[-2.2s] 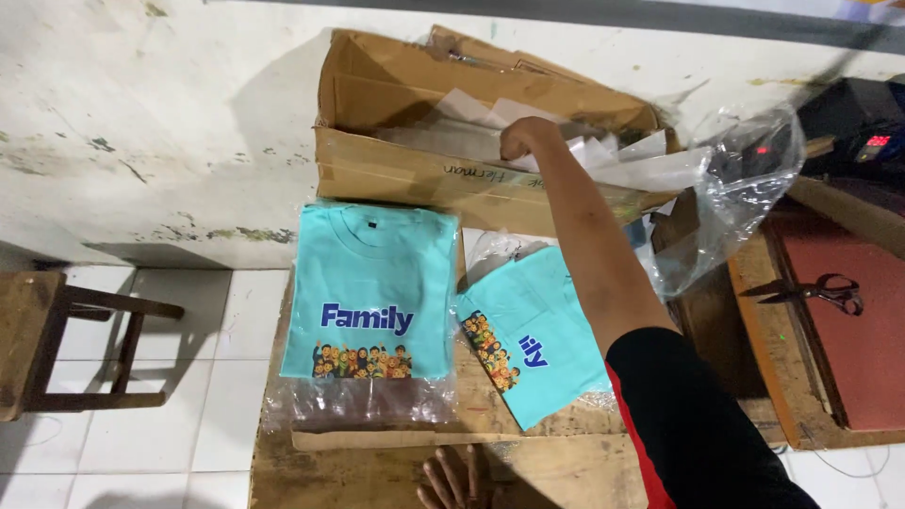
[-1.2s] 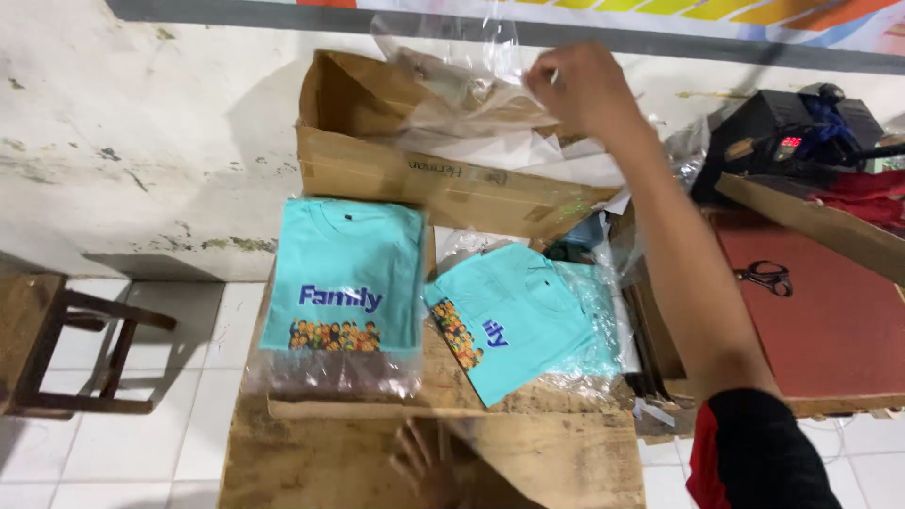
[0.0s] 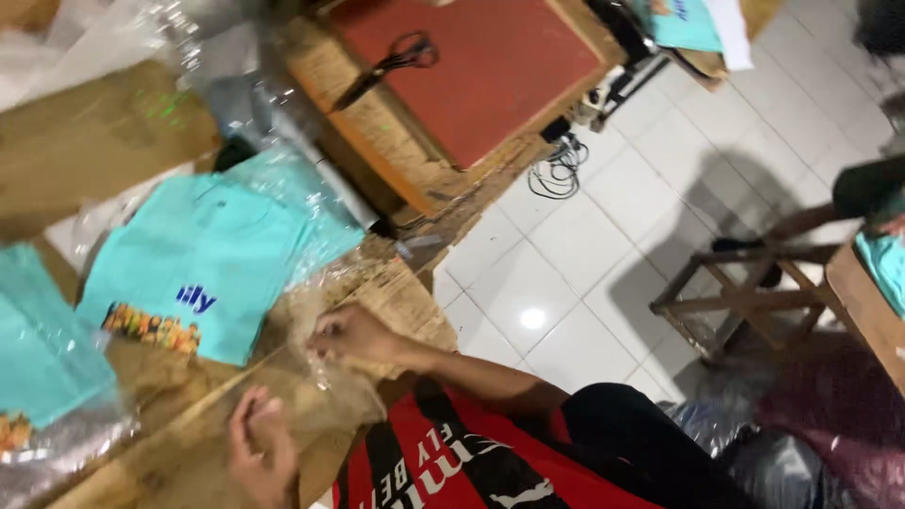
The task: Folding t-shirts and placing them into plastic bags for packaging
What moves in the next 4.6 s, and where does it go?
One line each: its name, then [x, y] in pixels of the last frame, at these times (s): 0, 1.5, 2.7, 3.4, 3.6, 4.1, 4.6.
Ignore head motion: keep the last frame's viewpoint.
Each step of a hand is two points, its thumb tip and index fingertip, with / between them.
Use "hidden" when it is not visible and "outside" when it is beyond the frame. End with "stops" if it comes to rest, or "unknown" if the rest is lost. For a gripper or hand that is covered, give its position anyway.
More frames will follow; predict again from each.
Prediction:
turquoise Family t-shirt with folded sleeve: [195, 269] [195, 269] [195, 269] [210, 265] [225, 270] [215, 262] [201, 324]
clear plastic bag: [314, 375] [209, 334] outside outside outside outside outside
left hand: [265, 408]/[252, 395] [233, 427]/[172, 406] outside [46, 490]/[43, 491] [84, 465]/[69, 459] [116, 480]/[110, 471] [158, 434]/[212, 404]
right hand: [315, 344]/[310, 344] [271, 382]/[266, 374] [230, 255]/[222, 250] [267, 307]/[285, 303] [299, 306]/[316, 294] [201, 330]/[184, 313] [250, 380]/[227, 372]

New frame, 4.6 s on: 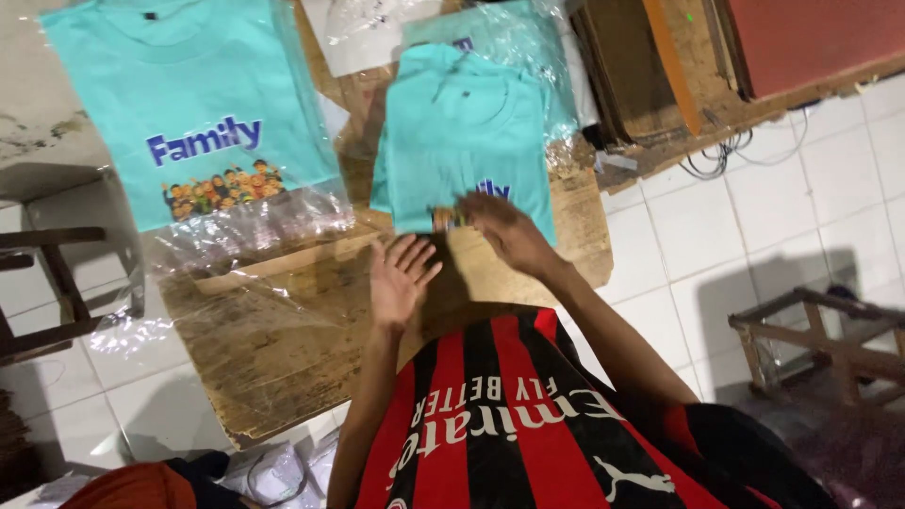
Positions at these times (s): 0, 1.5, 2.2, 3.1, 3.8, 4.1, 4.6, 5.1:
turquoise Family t-shirt with folded sleeve: [467, 156] [499, 235] [494, 200] [583, 233] [584, 242] [592, 238] [643, 215] [618, 248]
turquoise Family t-shirt: [417, 64] [474, 163] stops
clear plastic bag: [198, 304] [198, 304] [198, 304] [198, 304] [282, 270] [344, 257] [517, 181] [552, 197]
left hand: [375, 242]/[412, 236] [470, 284]/[458, 282] [546, 276]/[516, 252] [431, 236]/[393, 231] [397, 237]/[399, 237] [439, 238]/[440, 235] [509, 242]/[506, 237] [530, 243]/[531, 234]
right hand: [473, 227]/[457, 211] [548, 246]/[547, 225] [508, 248]/[517, 209] [606, 250]/[587, 221] [618, 256]/[598, 228] [627, 254]/[606, 225] [672, 253]/[659, 219] [670, 287]/[654, 265]

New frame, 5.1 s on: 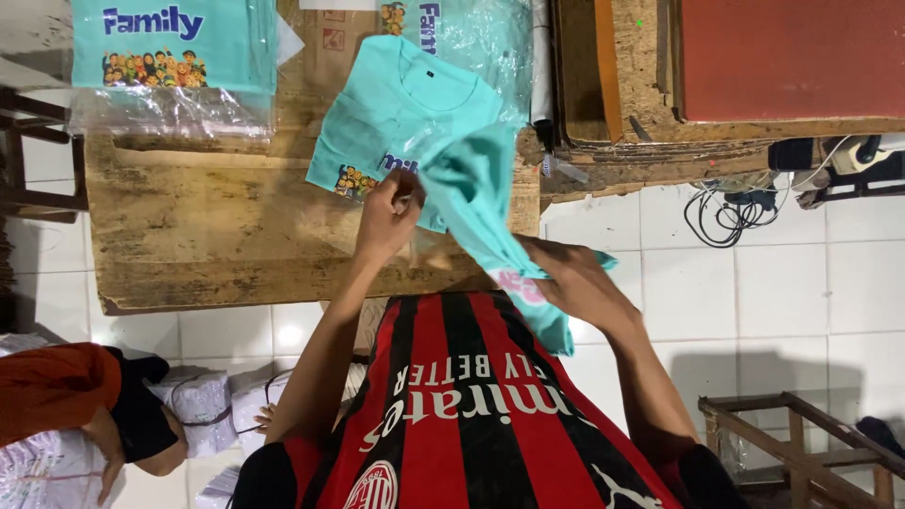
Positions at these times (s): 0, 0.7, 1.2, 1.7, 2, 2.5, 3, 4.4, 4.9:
turquoise Family t-shirt with folded sleeve: [495, 226] [447, 213] [435, 213] [420, 213] [417, 199] [410, 211] [401, 211] [381, 210] [378, 208]
clear plastic bag: [445, 158] [414, 189] [384, 181] [351, 191] [365, 191] [346, 196] [351, 195] [340, 206] [339, 212]
left hand: [413, 197]/[417, 190] [465, 255]/[462, 244] [412, 192]/[392, 203] [403, 205]/[404, 213] [413, 231]/[417, 227] [416, 230]/[425, 232] [379, 234]/[394, 233] [393, 218]/[356, 232] [386, 220]/[343, 241]
right hand: [539, 283]/[523, 253] [473, 262]/[476, 247] [457, 242]/[452, 222] [445, 239]/[427, 209] [444, 228]/[433, 193] [434, 239]/[431, 223] [441, 244]/[421, 211] [419, 214]/[405, 216] [413, 226]/[404, 183]

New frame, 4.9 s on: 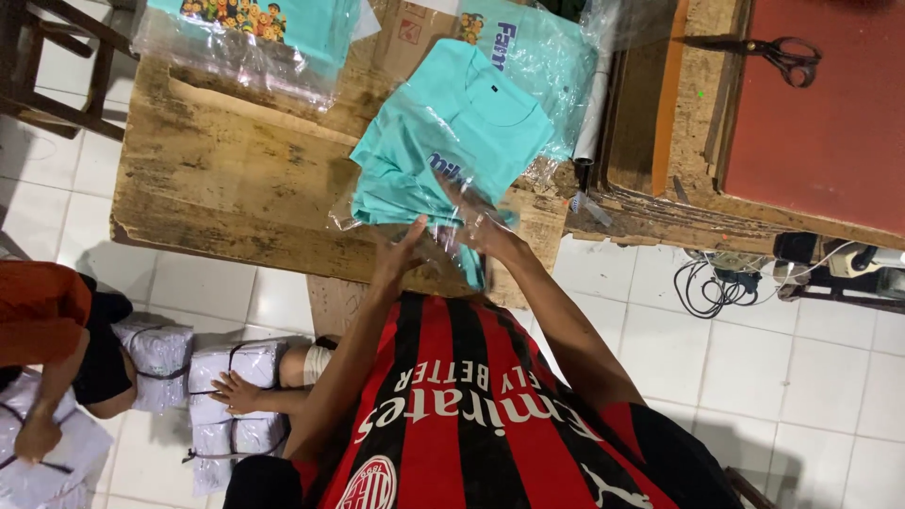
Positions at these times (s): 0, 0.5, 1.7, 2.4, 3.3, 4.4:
turquoise Family t-shirt with folded sleeve: [417, 198] [417, 200] [419, 197] [414, 190] [437, 201] [418, 216]
clear plastic bag: [417, 191] [423, 192] [413, 189] [402, 177] [437, 202] [416, 212]
left hand: [429, 211]/[372, 221] [426, 211]/[368, 220] [480, 242]/[478, 239] [490, 261]/[489, 253] [353, 206]/[352, 195] [345, 210]/[340, 223]
right hand: [445, 224]/[445, 181] [462, 232]/[455, 218] [422, 194]/[413, 165] [396, 138]/[396, 105] [446, 263]/[439, 234] [493, 233]/[492, 231]

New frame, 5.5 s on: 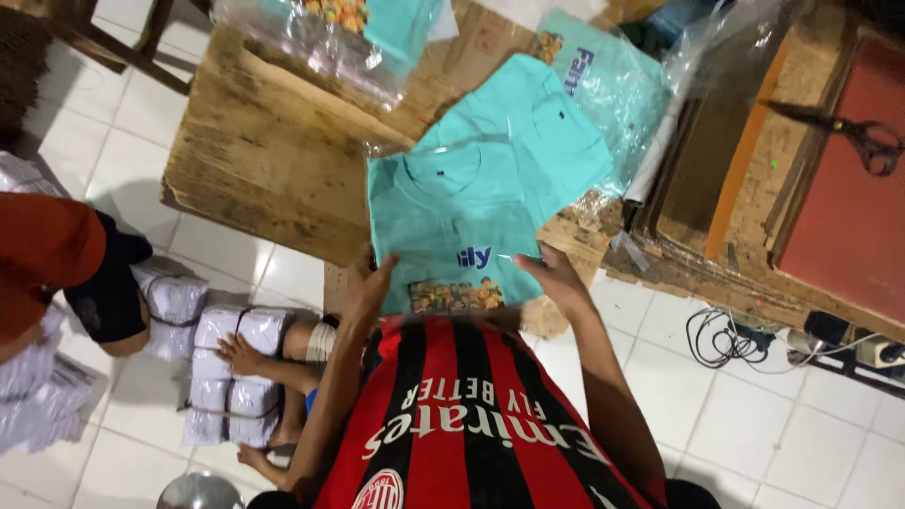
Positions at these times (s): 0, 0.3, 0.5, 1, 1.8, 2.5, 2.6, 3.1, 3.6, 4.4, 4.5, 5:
turquoise Family t-shirt with folded sleeve: [452, 229] [458, 198] [416, 59] outside outside stops
clear plastic bag: [452, 229] [457, 206] [416, 52] outside outside stops
left hand: [401, 252]/[393, 249] [364, 162]/[358, 136] outside outside [272, 72]/[244, 34] [422, 241]/[397, 193] [422, 240]/[400, 192] [423, 243]/[397, 196] [408, 248]/[390, 198] [407, 257]/[407, 184] [406, 257]/[407, 183] [402, 238]/[406, 176]
right hand: [516, 254]/[518, 247] [556, 177]/[561, 145] outside [404, 8]/outside [469, 150]/[469, 137] [504, 281]/[524, 248] [506, 290]/[523, 258] [507, 295]/[522, 259] [493, 302]/[509, 258] outside outside outside

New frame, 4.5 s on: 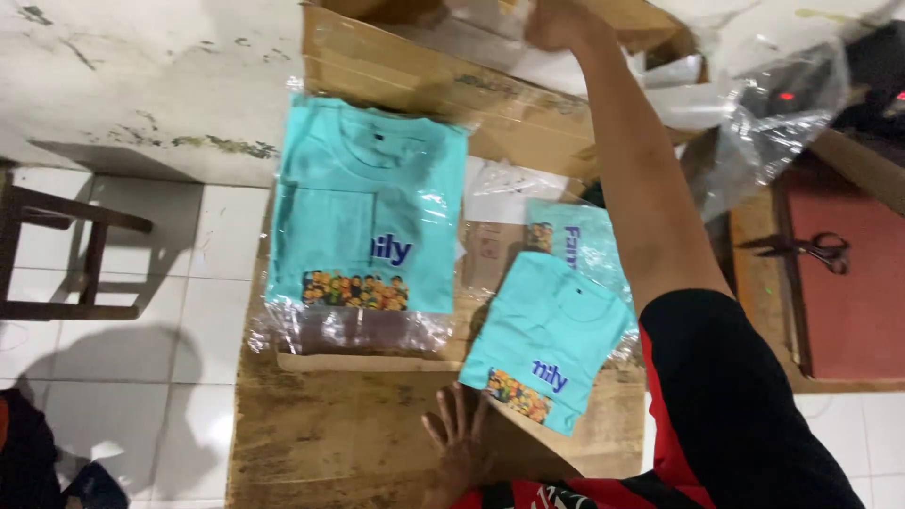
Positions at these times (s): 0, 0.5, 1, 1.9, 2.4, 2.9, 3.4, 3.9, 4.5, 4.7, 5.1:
turquoise Family t-shirt: [544, 342] [544, 342] [544, 342] [544, 342] [544, 342] [544, 342] [544, 342] [544, 342] [544, 342] [544, 342] [540, 311]
second clear plastic bag: [495, 25] [479, 38] [529, 132] [641, 343] [672, 372] [644, 438] [630, 432] [792, 355] [553, 314] [531, 308] [515, 307]
left hand: [494, 455]/[485, 395] [489, 442]/[484, 390] [490, 432]/[484, 387] [567, 399]/[568, 400] [618, 446]/[626, 447] outside/[651, 486] [577, 430]/[575, 422] unknown

